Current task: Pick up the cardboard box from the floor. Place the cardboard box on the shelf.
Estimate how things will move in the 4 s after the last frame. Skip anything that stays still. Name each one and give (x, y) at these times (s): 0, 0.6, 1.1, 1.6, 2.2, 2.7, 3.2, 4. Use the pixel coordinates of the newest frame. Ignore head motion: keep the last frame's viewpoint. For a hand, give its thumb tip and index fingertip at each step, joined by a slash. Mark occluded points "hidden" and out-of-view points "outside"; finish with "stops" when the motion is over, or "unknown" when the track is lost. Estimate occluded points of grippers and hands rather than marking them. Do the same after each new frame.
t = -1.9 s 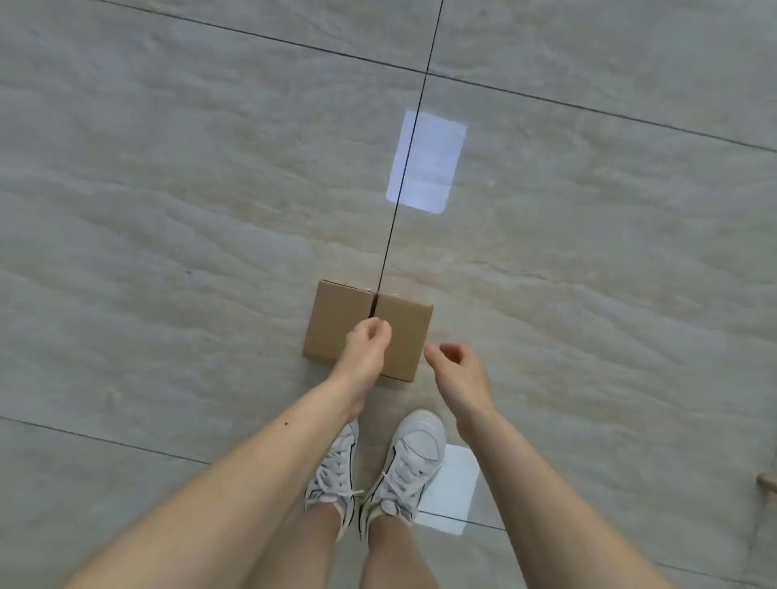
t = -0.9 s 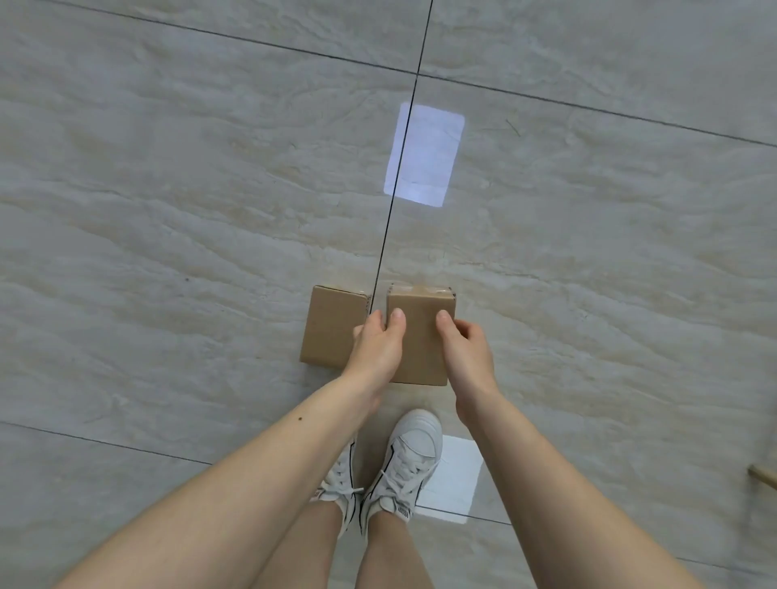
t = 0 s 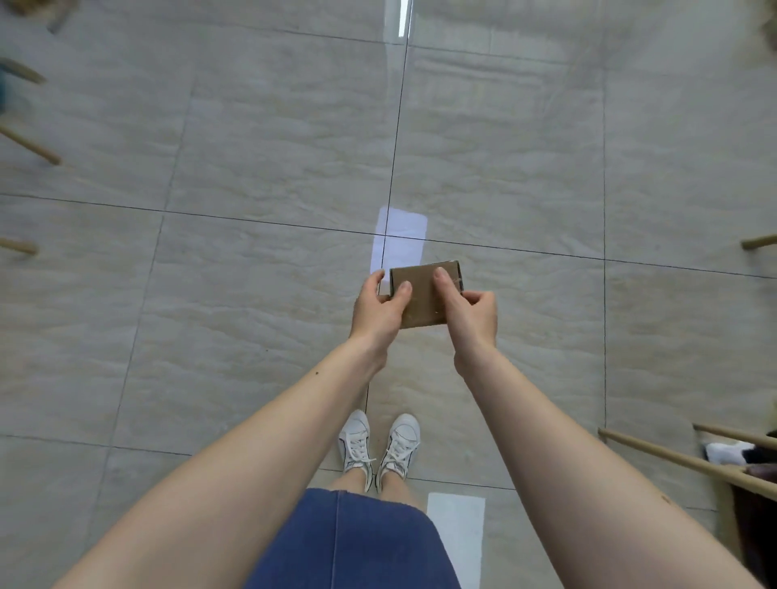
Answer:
small cardboard box with white label: (426, 294) (468, 241) (518, 175) (525, 117) (534, 120) (565, 28) outside outside
left hand: (408, 285)/(388, 272) (471, 221)/(435, 204) (463, 110)/(395, 90) (483, 102)/(418, 118) (487, 49)/(461, 90) outside/(491, 2) outside outside
right hand: (437, 270)/(453, 294) (485, 218)/(505, 251) (607, 178)/(582, 176) (629, 78)/(610, 167) (647, 53)/(599, 95) outside/(608, 70) outside outside

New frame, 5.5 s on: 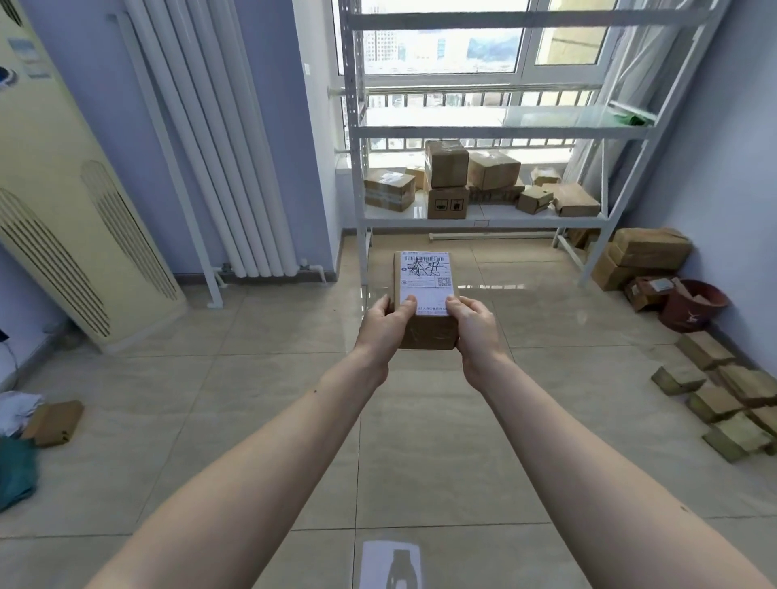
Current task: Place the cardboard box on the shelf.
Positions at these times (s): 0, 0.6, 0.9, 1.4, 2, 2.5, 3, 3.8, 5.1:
small cardboard box with white label: (426, 299) (421, 209) (413, 183) (398, 150) (405, 120) (404, 111) stops
left hand: (413, 298)/(417, 295) (413, 201)/(415, 203) (405, 175)/(407, 179) (390, 142)/(391, 147) (399, 114)/(400, 118) (399, 106)/(400, 111) (401, 100)/(400, 107) (398, 104)/(399, 110) (400, 112)/(395, 108)
right hand: (443, 297)/(443, 298) (435, 204)/(436, 208) (423, 179)/(422, 182) (405, 145)/(406, 149) (412, 117)/(411, 120) (410, 104)/(408, 110) (412, 102)/(411, 105) (408, 105)/(409, 112) (403, 109)/(409, 106)

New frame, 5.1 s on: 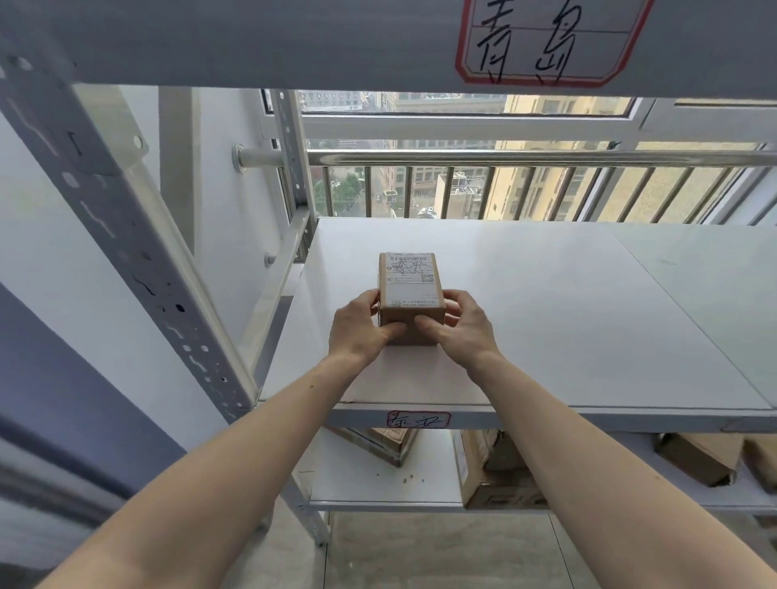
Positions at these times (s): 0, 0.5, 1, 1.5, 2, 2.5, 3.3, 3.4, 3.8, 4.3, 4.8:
left hand: (405, 324)/(389, 294) (405, 317)/(389, 289) (403, 320)/(365, 288) (345, 299)/(340, 295) (322, 365)/(312, 351) outside unknown
right hand: (417, 319)/(436, 293) (418, 310)/(436, 285) (422, 299)/(453, 290) (428, 297)/(430, 295) (388, 343)/(387, 342) (238, 540)/(237, 536) unknown

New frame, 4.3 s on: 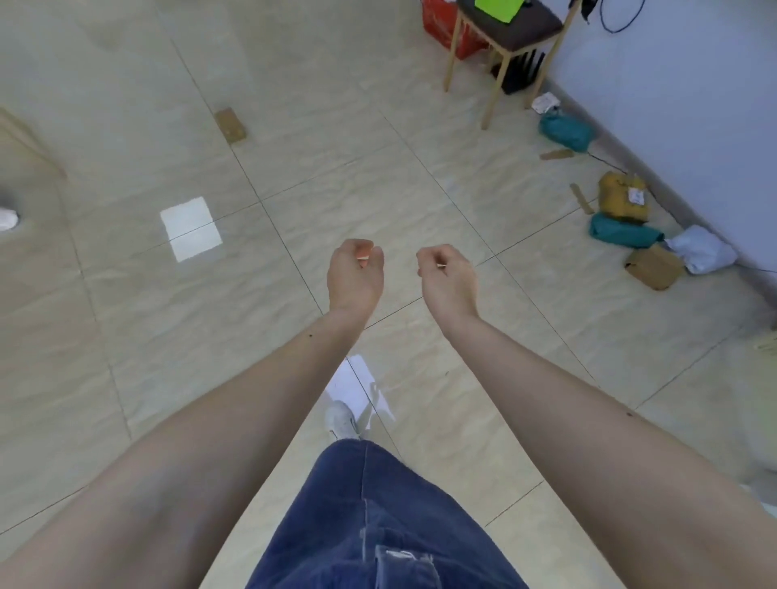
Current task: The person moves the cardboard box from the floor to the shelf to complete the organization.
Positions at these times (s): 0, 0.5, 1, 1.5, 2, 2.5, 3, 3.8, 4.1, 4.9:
left hand: (375, 249)/(372, 247) (302, 134)/(303, 138) (258, 37)/(260, 45) outside outside outside outside outside outside outside
right hand: (425, 251)/(416, 263) (345, 133)/(341, 145) (294, 31)/(293, 46) outside outside outside outside outside outside outside

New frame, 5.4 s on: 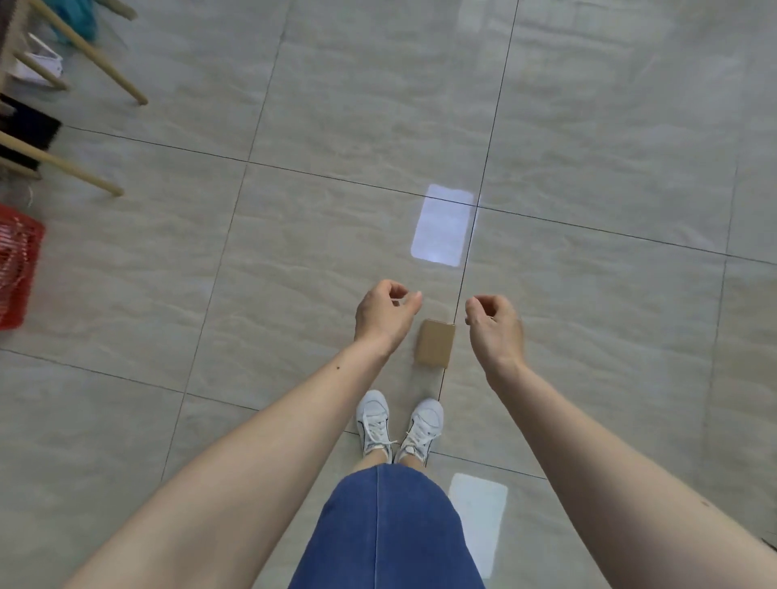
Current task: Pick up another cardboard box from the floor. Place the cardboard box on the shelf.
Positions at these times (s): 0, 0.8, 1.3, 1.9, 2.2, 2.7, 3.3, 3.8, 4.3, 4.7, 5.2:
small cardboard box with white label: (435, 344) (435, 344) (436, 341) (450, 326) (460, 305) (491, 245) (566, 158) (760, 21) outside outside outside
left hand: (418, 291)/(406, 293) (433, 335)/(414, 326) (431, 333)/(425, 329) (444, 323)/(426, 298) (455, 322)/(441, 276) (497, 233)/(470, 197) (520, 129)/(505, 93) outside outside outside unknown
right hand: (470, 300)/(467, 301) (445, 340)/(455, 342) (440, 339)/(447, 338) (447, 317)/(463, 326) (474, 286)/(478, 306) (500, 260)/(504, 259) (636, 128)/(568, 175) outside/(739, 45) unknown

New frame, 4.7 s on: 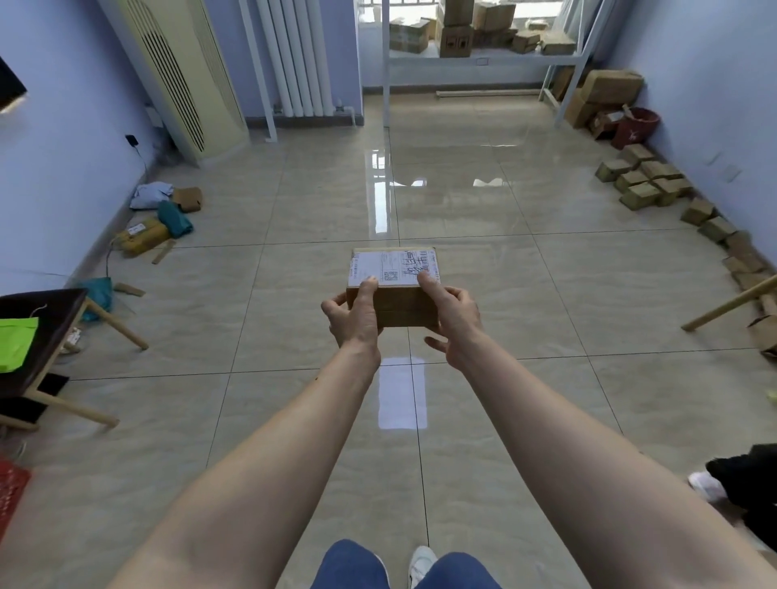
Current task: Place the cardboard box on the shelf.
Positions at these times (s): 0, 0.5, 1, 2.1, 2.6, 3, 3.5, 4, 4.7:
small cardboard box with white label: (393, 287) (421, 278) (404, 225) (417, 97) (403, 55) (404, 32) (409, 7) outside outside
left hand: (375, 280)/(352, 294) (390, 252)/(383, 278) (384, 217)/(380, 225) (407, 85)/(399, 99) (393, 44)/(391, 54) (396, 24)/(395, 32) outside/(401, 8) outside outside
right hand: (419, 274)/(435, 291) (446, 254)/(450, 261) (409, 214)/(427, 225) (424, 84)/(431, 101) (408, 43)/(415, 58) (410, 21)/(415, 34) outside/(418, 9) outside outside

